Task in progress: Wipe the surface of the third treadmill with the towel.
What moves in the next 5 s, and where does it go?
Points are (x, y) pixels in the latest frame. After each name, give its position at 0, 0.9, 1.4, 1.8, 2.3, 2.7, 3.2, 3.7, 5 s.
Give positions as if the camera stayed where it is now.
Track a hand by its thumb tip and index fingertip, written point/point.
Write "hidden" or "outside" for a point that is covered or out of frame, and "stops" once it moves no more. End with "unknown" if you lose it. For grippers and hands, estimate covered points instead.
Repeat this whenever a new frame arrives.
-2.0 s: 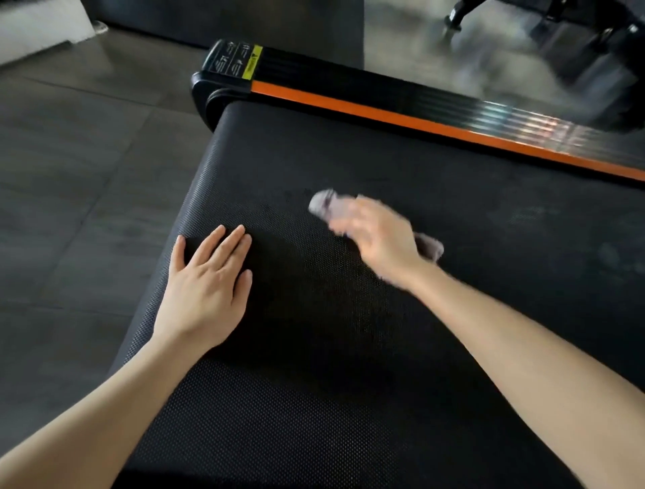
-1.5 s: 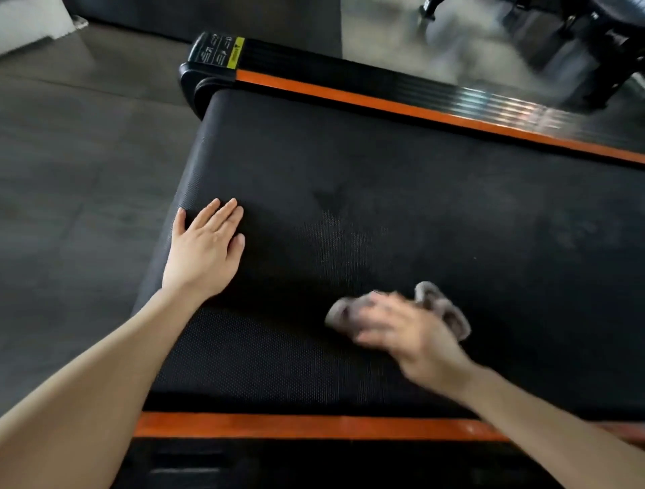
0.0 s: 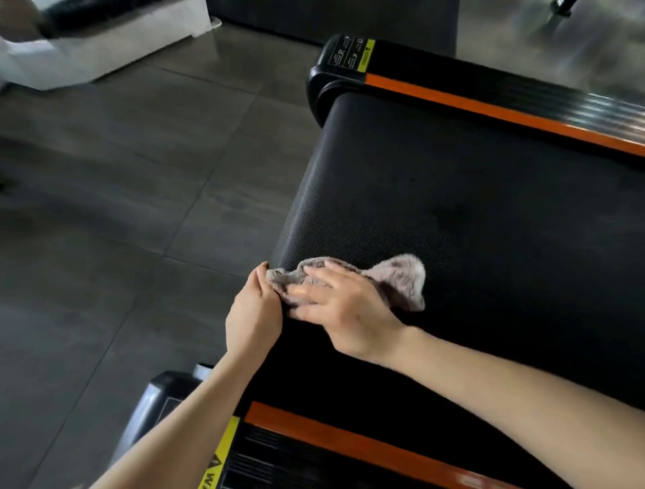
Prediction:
grey-pink towel: (358, 280) (586, 250) (428, 197) (497, 163) (471, 133) (542, 170) (571, 227) (469, 238) (630, 411)
left hand: (261, 266)/(268, 261) (330, 196)/(312, 176) (329, 193)/(313, 170) (331, 193)/(315, 169) (329, 193)/(316, 166) (330, 193)/(314, 168) (325, 194)/(314, 172) (187, 214)/(203, 207) (302, 269)/(275, 246)
right hand: (310, 302)/(291, 307) (548, 234)/(524, 214) (382, 211)/(355, 185) (452, 149)/(440, 137) (449, 128)/(434, 119) (499, 151)/(489, 138) (538, 215)/(515, 192) (432, 229)/(410, 219) (591, 422)/(564, 401)

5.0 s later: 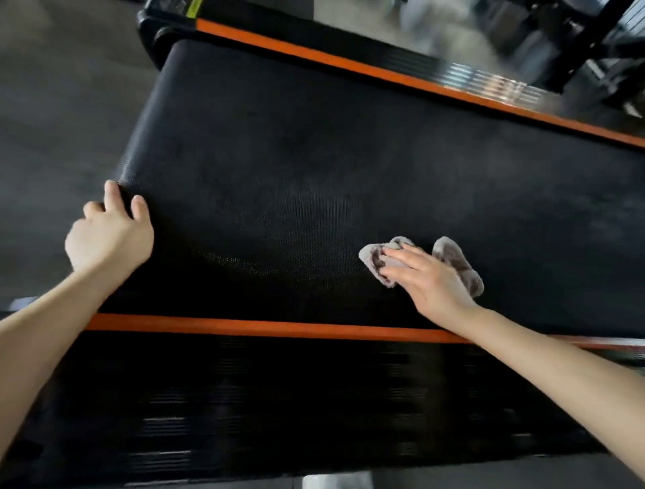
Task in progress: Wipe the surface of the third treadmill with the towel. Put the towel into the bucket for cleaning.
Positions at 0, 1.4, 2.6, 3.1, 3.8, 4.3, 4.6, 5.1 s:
grey-pink towel: (421, 263) (249, 89) (112, 248) hidden hidden hidden hidden hidden
left hand: (136, 198)/(107, 183) (160, 172)/(138, 146) outside unknown
right hand: (401, 280)/(384, 271) (224, 76)/(211, 71) (69, 230)/(52, 224) unknown

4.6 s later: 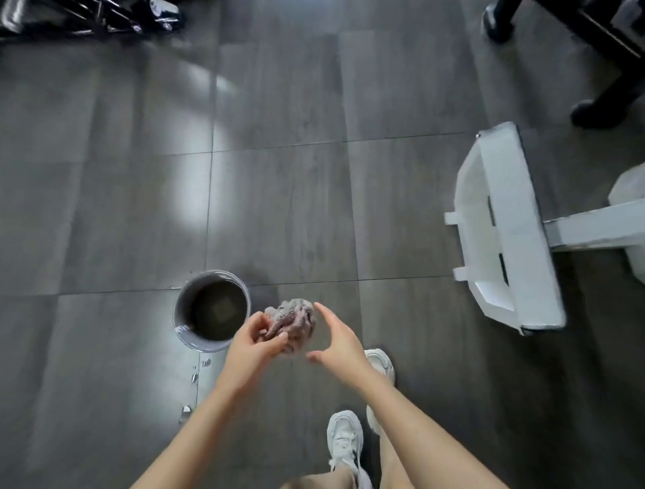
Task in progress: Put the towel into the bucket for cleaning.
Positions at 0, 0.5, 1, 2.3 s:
grey-pink towel: (289, 324) (198, 298) (200, 326) (241, 329)
left hand: (289, 338)/(275, 337) (180, 292)/(168, 289) (178, 324)/(172, 342) (245, 321)/(228, 309)
right hand: (306, 356)/(314, 304) (192, 329)/(215, 287) (202, 331)/(206, 328) (246, 345)/(260, 334)

